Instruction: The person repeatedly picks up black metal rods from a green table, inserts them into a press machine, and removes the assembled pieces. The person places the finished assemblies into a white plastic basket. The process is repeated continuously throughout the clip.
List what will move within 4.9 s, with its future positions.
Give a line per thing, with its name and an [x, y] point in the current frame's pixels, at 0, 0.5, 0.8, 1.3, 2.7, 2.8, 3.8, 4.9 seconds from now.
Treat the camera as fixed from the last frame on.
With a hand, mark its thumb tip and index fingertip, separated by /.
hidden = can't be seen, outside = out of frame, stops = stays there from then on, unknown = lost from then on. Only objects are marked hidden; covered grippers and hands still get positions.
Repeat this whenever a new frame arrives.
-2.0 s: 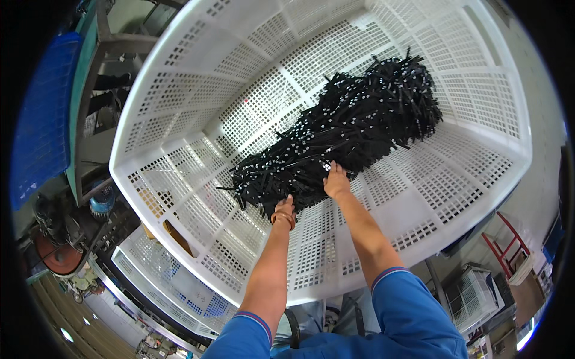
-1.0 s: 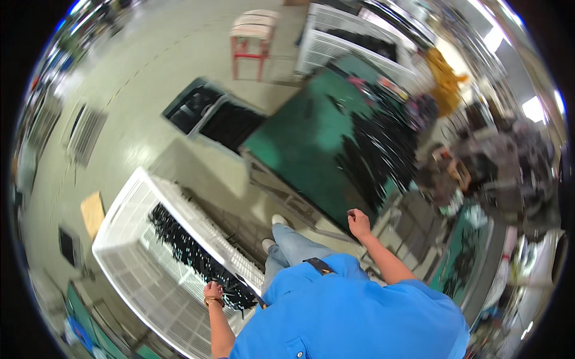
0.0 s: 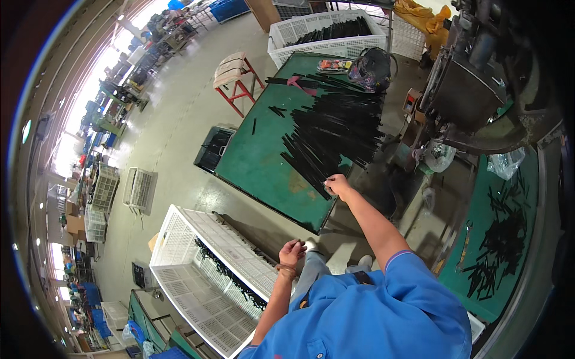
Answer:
pair of long black metal rods (first assembly): hidden [310, 164] [310, 170] [331, 171] [409, 178] stops
left hand: [297, 243]/[299, 240] [315, 198]/[311, 192] [317, 196]/[315, 190] [331, 168]/[337, 165] [411, 170]/[417, 176] [412, 173]/[415, 177] [411, 173]/[408, 180] [401, 182]/[404, 189]
right hand: [324, 182]/[325, 181] [323, 185]/[327, 181] [320, 189]/[325, 186] [340, 203]/[340, 205] [433, 152]/[434, 151] [424, 148]/[425, 149] [424, 150]/[426, 153] [419, 160]/[419, 164]

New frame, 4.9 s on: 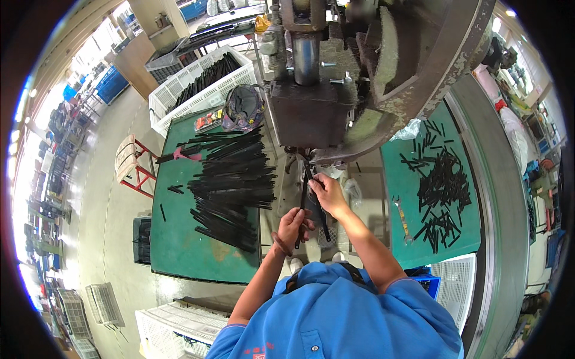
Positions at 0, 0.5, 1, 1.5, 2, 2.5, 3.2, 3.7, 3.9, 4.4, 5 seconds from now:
pair of long black metal rods (first assembly): [308, 199] [308, 199] [308, 202] [301, 200] [304, 206] [303, 210] [300, 220] stops
left hand: [302, 211]/[309, 214] [301, 208]/[308, 210] [300, 208]/[307, 211] [297, 199]/[305, 199] [298, 196]/[303, 201] [301, 199]/[305, 199] [297, 201]/[301, 201] [294, 199]/[299, 200] stops
right hand: [310, 181]/[312, 184] [316, 198]/[318, 203] [318, 198]/[317, 202] [317, 215]/[319, 216] [320, 227]/[321, 229] [318, 151]/[319, 145] [300, 168]/[303, 164] [375, 168]/[373, 166] [437, 203]/[441, 197] [430, 206]/[431, 201] [431, 201]/[433, 203]

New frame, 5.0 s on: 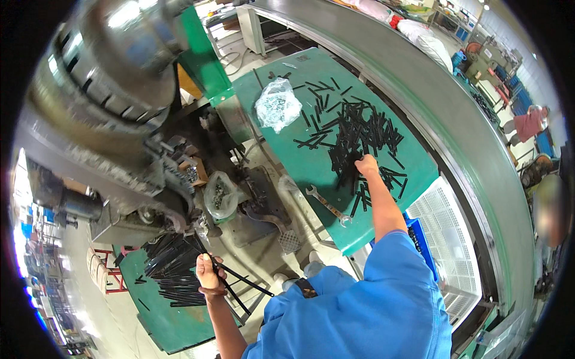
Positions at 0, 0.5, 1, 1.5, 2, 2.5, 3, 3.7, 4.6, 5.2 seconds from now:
pair of long black metal rods (first assembly): [221, 271] [214, 266] [209, 268] [211, 272] [202, 274] [193, 296] [201, 296] [210, 288] [218, 264] [215, 269]
short black metal strip: hidden [204, 232] [194, 237] [198, 247] [185, 239] [176, 258] [185, 255] [197, 247] [208, 235] [198, 245]
short black metal strip: hidden [218, 227] [218, 234] [261, 243] [251, 243] [204, 240] [193, 243] [193, 243] [187, 247] [179, 250]
left hand: [204, 256]/[210, 257] [209, 252]/[214, 253] [210, 251]/[215, 252] [211, 250]/[215, 253] [204, 254]/[209, 256] [186, 283]/[191, 283] [196, 284]/[202, 283] [207, 273]/[213, 271] [221, 243]/[227, 243] [220, 242]/[225, 246]
right hand: [357, 162]/[361, 161] [224, 230]/[227, 230] [217, 230]/[222, 231] [263, 232]/[267, 241] [255, 233]/[260, 240] [203, 231]/[208, 237] [219, 189]/[214, 182] [198, 220]/[202, 216] [245, 269]/[243, 272] [240, 268]/[241, 273]

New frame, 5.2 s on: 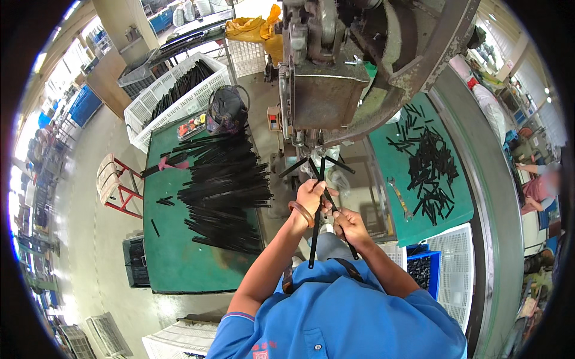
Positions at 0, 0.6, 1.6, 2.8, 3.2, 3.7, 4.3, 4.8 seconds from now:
pair of long black metal rods (first assembly): [323, 201] [221, 260] [198, 281] stops
pair of long black metal rods (second assembly): hidden hidden [230, 224] [312, 205] [308, 196] [307, 194] [312, 191] [310, 190]
short black metal strip: [340, 164] hidden [176, 266] stops
short black metal strip: [293, 168] [197, 256] [177, 291] stops
left hand: [325, 182]/[327, 188] [220, 250]/[221, 251] [247, 242]/[249, 238] [311, 219]/[314, 219] [308, 192]/[311, 194] [309, 190]/[310, 191] [312, 190]/[313, 191] [304, 200]/[309, 200]
right hand: [336, 213]/[332, 219] [286, 245]/[284, 239] [261, 229]/[261, 233] [310, 145]/[312, 140] [313, 146]/[314, 140] [312, 156]/[312, 162] [315, 176]/[316, 176] [310, 173]/[314, 172]

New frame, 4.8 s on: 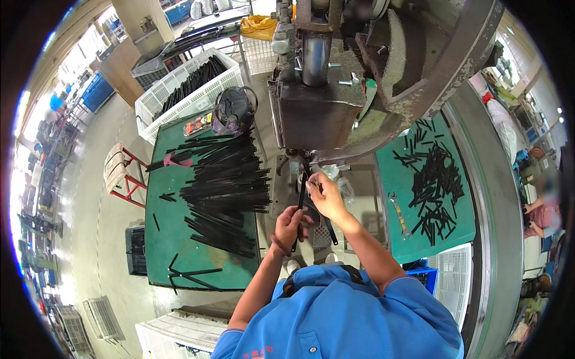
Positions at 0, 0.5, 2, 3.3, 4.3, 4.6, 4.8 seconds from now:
pair of long black metal rods (second assembly): [306, 201] [307, 200] [306, 211] [299, 219] [307, 212] stops
short black metal strip: hidden hidden hidden hidden [327, 185] [338, 203] [344, 220]
left hand: [300, 210]/[305, 211] [300, 207]/[305, 208] [302, 197]/[309, 199] [292, 199]/[297, 201] [304, 198]/[309, 200] stops
right hand: [308, 184]/[312, 184] [311, 188]/[313, 189] [324, 211]/[326, 210] [414, 203]/[414, 199] [321, 185]/[328, 188] [334, 193]/[336, 201] [344, 211]/[343, 221]

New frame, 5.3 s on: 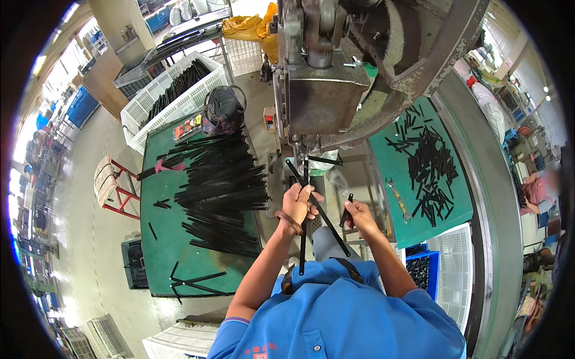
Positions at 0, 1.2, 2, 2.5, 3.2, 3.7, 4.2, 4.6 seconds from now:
pair of long black metal rods (second assembly): [309, 199] [269, 241] [299, 225] [294, 228] [321, 197] [322, 199] [321, 199] [303, 204]
short black metal strip: [324, 161] [260, 197] [302, 177] [297, 182] [339, 157] [342, 162] [340, 163] [320, 164]
short black metal strip: [346, 211] [295, 179] [295, 179] [295, 179] [296, 180] [297, 178] [296, 178] [274, 185]
left hand: [309, 185]/[313, 190] [258, 229]/[265, 227] [293, 212]/[300, 213] [288, 216]/[295, 216] [321, 182]/[326, 185] [323, 185]/[327, 190] [324, 185]/[329, 189] [299, 192]/[307, 195]
right hand: [346, 200]/[346, 211] [314, 169]/[315, 163] [321, 144]/[319, 137] [302, 160]/[303, 164] [342, 214]/[341, 220] [337, 217]/[337, 224] [335, 217]/[336, 223] [337, 211]/[334, 212]

